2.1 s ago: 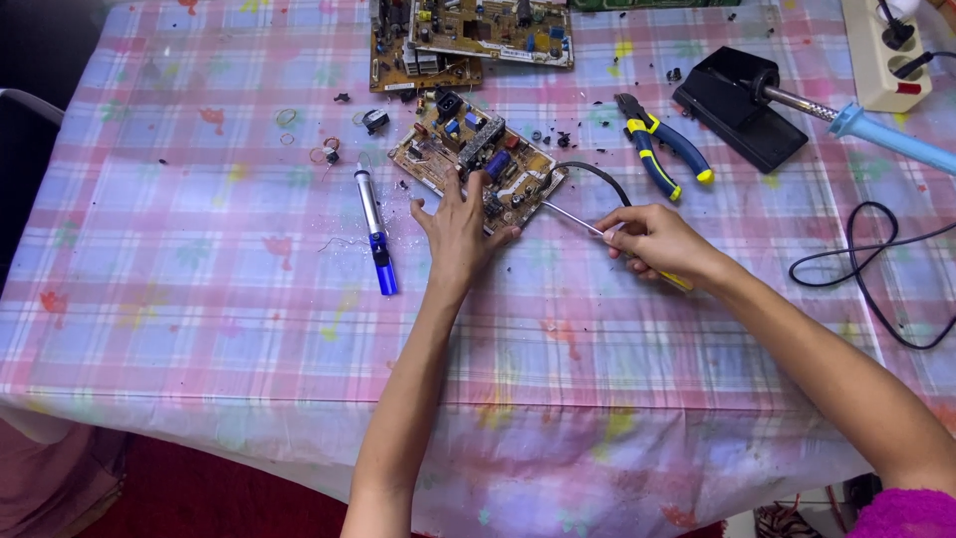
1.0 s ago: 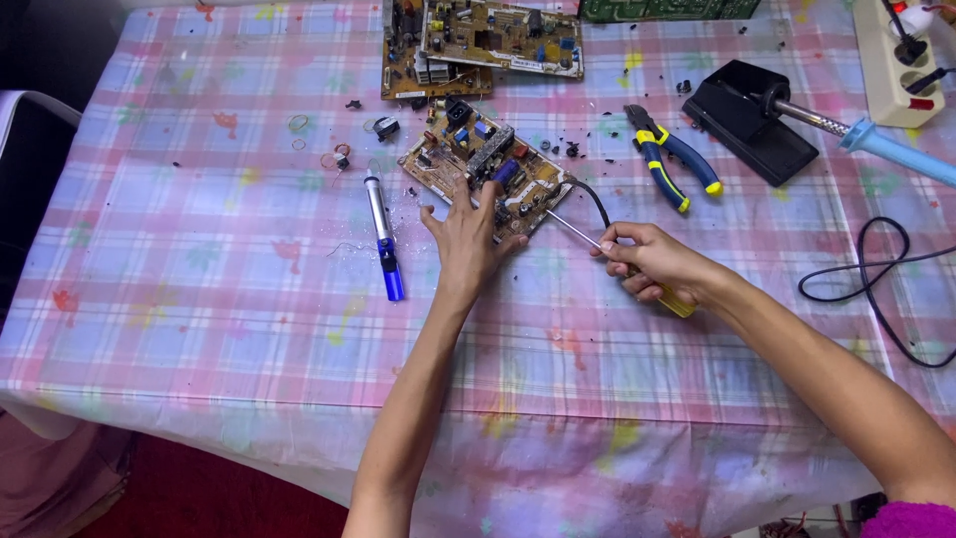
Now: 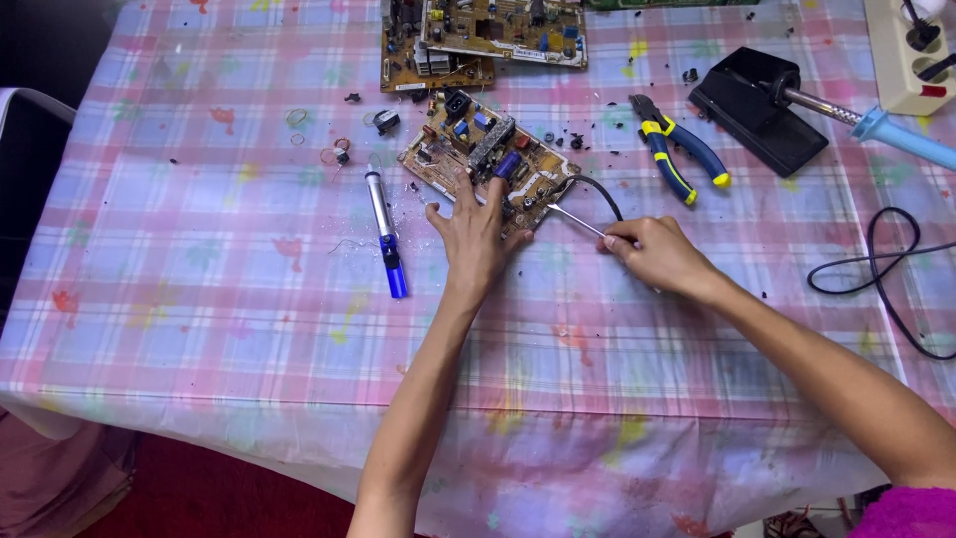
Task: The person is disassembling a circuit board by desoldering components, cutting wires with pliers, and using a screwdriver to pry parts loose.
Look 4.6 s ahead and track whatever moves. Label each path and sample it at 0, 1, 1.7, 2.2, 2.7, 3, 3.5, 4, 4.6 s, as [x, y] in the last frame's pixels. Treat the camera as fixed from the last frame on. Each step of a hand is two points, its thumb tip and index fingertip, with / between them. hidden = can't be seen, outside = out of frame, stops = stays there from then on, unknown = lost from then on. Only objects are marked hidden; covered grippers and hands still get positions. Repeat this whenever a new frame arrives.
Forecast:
yellow-handled screwdriver: [623, 247] [643, 229] [637, 238] [632, 244] [638, 240] [631, 246] [639, 242] [641, 240] [627, 240]
right hand: [611, 247]/[600, 248] [630, 225]/[620, 224] [621, 232]/[611, 234] [612, 236]/[606, 244] [626, 233]/[607, 226] [623, 242]/[608, 237] [611, 227]/[596, 239] [621, 238]/[614, 235] [609, 233]/[600, 240]

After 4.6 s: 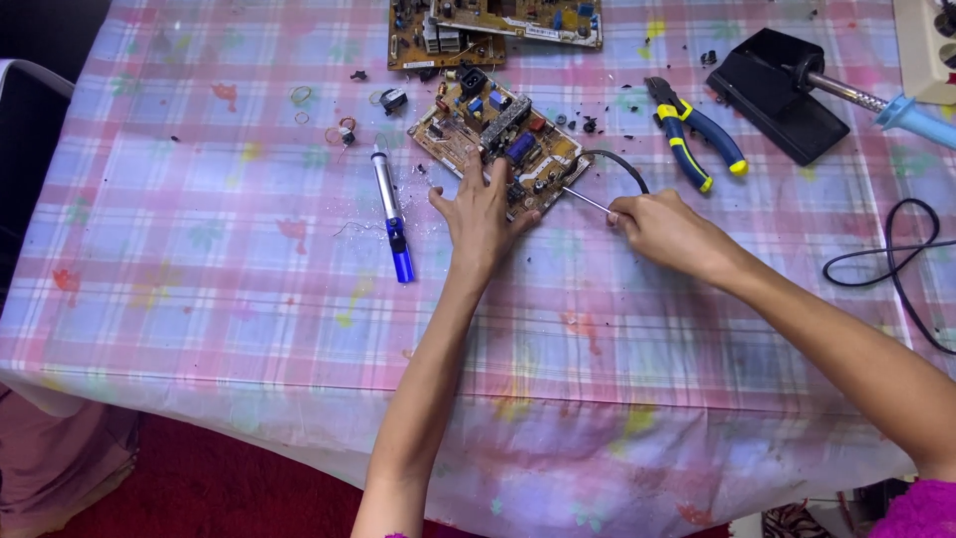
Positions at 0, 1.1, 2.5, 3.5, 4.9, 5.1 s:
yellow-handled screwdriver: [638, 226] [638, 233] [658, 218] [638, 228] [663, 219] [665, 247]
right hand: [620, 218]/[610, 225] [625, 227]/[620, 229] [651, 220]/[626, 200] [628, 228]/[617, 225] [650, 216]/[628, 202] [646, 242]/[639, 241]

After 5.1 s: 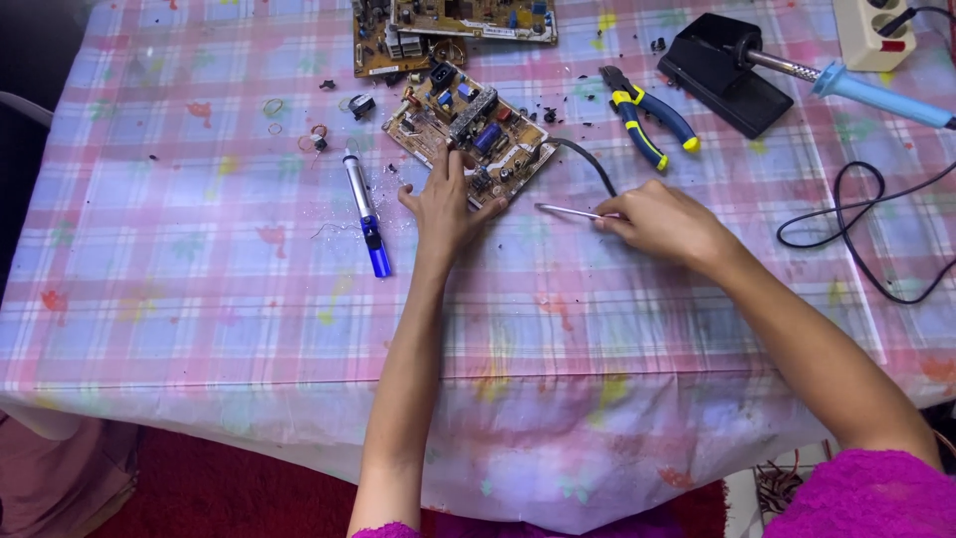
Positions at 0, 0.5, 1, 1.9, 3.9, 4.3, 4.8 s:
yellow-handled screwdriver: [623, 223] [672, 168] [651, 186] stops
left hand: [505, 203]/[470, 170] [496, 223]/[496, 187] [505, 208]/[507, 195] [506, 205]/[513, 202] [509, 200]/[506, 180] [487, 191]/[476, 169] [485, 213]/[488, 183]
right hand: [606, 219]/[601, 220] [666, 174]/[666, 156] [554, 181]/[549, 172] [521, 173]/[524, 142] [432, 340]/[430, 323] [592, 200]/[605, 194] [634, 133]/[651, 118]

